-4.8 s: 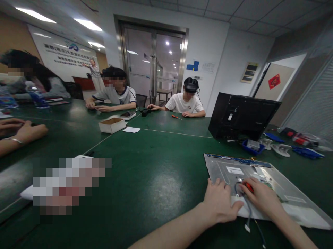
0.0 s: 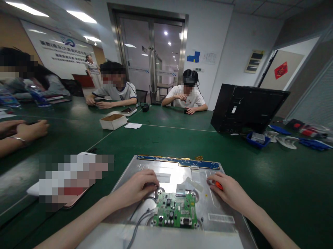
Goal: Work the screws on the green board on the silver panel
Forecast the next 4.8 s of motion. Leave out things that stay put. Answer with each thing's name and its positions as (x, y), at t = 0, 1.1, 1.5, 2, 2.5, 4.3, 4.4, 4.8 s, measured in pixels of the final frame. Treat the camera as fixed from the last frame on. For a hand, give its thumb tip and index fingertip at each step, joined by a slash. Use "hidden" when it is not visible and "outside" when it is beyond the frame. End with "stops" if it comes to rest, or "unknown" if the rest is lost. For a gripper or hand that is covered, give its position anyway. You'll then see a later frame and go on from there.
green circuit board: (176, 210) (176, 210) (176, 210) (176, 210) (176, 210) (179, 186) (178, 187) (179, 207)
orange and black screwdriver: (217, 185) (215, 211) (213, 224) (215, 222) (189, 182) (199, 183) (200, 187) (200, 231)
left hand: (155, 186)/(159, 190) (142, 207)/(145, 212) (143, 210)/(146, 213) (146, 195)/(148, 199) (153, 174)/(155, 178) (163, 161)/(166, 176) (162, 162)/(165, 177) (164, 168)/(163, 177)

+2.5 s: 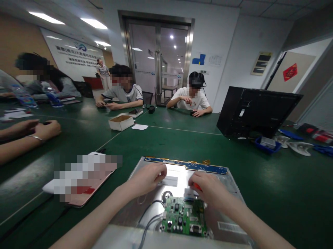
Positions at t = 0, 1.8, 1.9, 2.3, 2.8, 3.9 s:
green circuit board: (184, 216) (188, 189) (187, 191) (187, 212) (189, 214) (196, 208)
orange and black screwdriver: (197, 186) (208, 187) (209, 192) (209, 239) (230, 241) (239, 201)
left hand: (160, 176)/(163, 180) (171, 163)/(173, 179) (170, 164)/(173, 180) (171, 171)/(170, 180) (174, 202)/(175, 176) (178, 179)/(178, 170)
right hand: (196, 187)/(190, 189) (200, 185)/(195, 185) (200, 193)/(196, 192) (204, 233)/(195, 222) (218, 238)/(208, 210) (229, 201)/(217, 192)

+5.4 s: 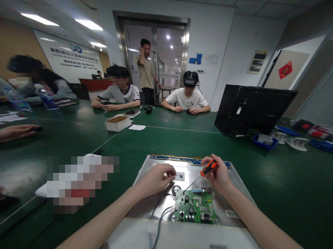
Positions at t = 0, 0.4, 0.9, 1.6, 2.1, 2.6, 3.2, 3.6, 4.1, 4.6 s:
orange and black screwdriver: (208, 169) (208, 168) (207, 168) (207, 157) (206, 157) (195, 165) (196, 164) (194, 165) (193, 165) (191, 166)
left hand: (173, 177)/(175, 179) (178, 187)/(179, 188) (177, 191)/(179, 193) stops
right hand: (211, 154)/(204, 164) (211, 154)/(204, 164) (210, 154)/(204, 164) (208, 156)/(204, 157) (202, 157)/(209, 147) (190, 171)/(199, 154) (193, 168)/(201, 153) (191, 170)/(199, 154) (190, 172)/(196, 155) (188, 172)/(194, 155)

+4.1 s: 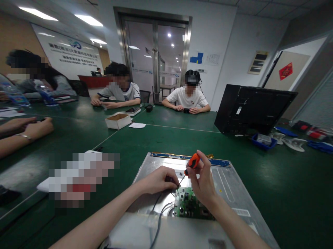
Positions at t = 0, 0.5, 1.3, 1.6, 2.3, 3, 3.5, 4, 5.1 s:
right hand: (189, 169)/(196, 152) (188, 170)/(194, 153) (184, 172)/(191, 152) (184, 174)/(190, 152) (183, 174)/(189, 152) (185, 173)/(190, 151) (184, 173)/(189, 153) stops

